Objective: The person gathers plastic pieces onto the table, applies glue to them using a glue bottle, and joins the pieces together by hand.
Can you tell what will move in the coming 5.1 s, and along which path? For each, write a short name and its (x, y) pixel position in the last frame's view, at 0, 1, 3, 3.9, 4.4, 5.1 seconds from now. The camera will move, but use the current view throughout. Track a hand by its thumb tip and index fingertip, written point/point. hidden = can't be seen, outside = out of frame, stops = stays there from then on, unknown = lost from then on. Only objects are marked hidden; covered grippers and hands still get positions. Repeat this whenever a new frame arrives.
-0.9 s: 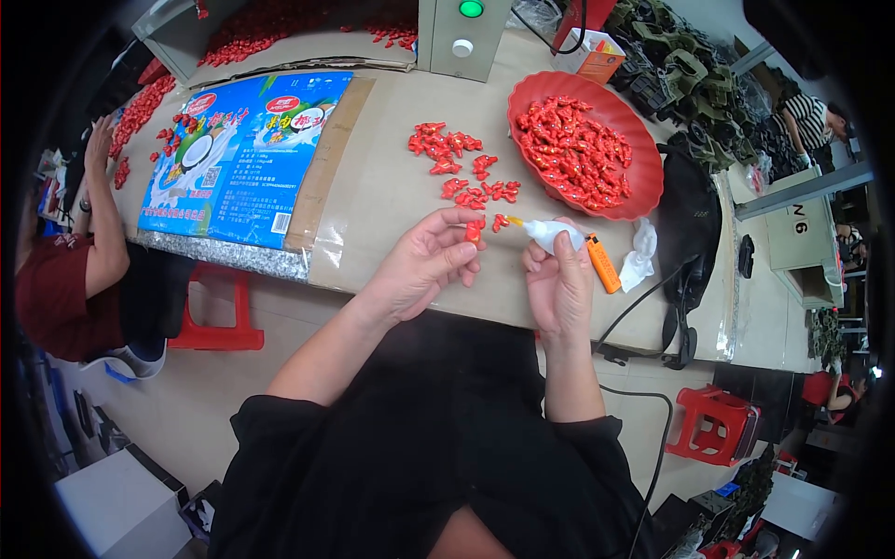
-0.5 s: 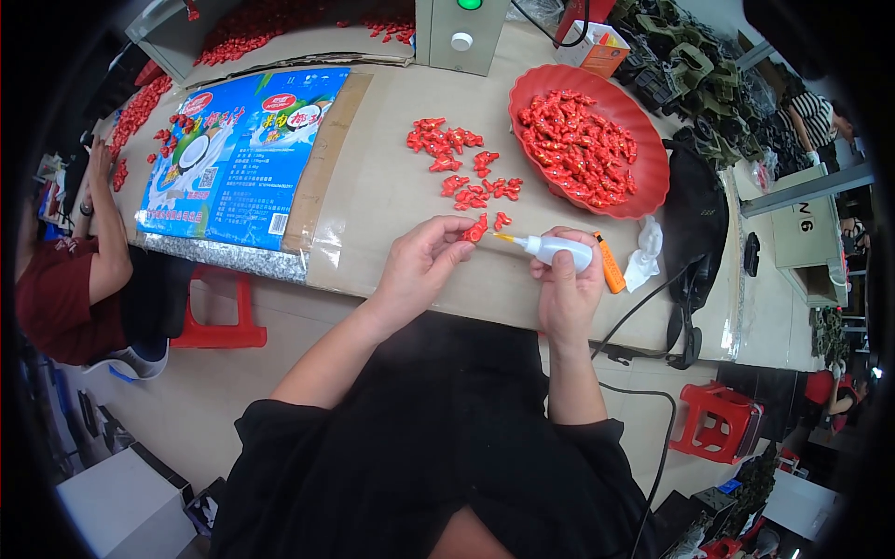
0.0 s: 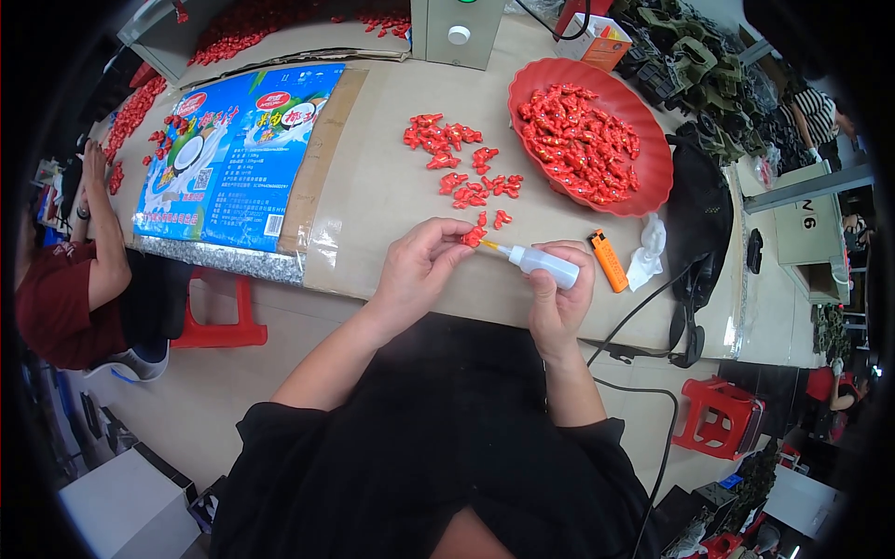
white glue bottle with yellow nozzle: (543, 264) hidden (537, 270) (538, 269) (562, 234) (577, 231)
larger red plastic piece: (473, 236) (473, 237) (470, 235) (471, 236) (447, 222) (454, 225)
left hand: (465, 250)/(469, 232) (467, 251)/(469, 233) (467, 250)/(463, 232) (466, 251)/(465, 233) (447, 238)/(444, 220) (451, 240)/(450, 223)

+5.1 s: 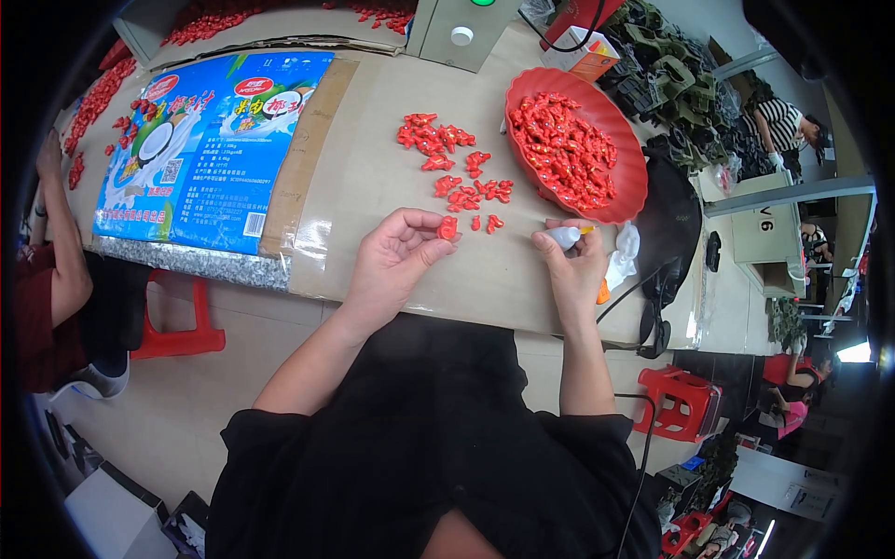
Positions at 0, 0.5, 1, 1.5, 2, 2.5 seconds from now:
larger red plastic piece: (447, 228) (448, 227) (466, 243) (470, 254) (467, 260) (469, 263)
small red plastic piece: (491, 226) (489, 242) (487, 258) (486, 257) (480, 262) (479, 266)
left hand: (445, 243)/(443, 225) (447, 243)/(446, 224) (459, 257)/(466, 239) (463, 264)/(470, 249) stops
right hand: (537, 237)/(560, 227) (506, 249)/(498, 225) (501, 259)/(491, 250) (497, 264)/(491, 256) (493, 266)/(487, 258) (490, 267)/(485, 261)

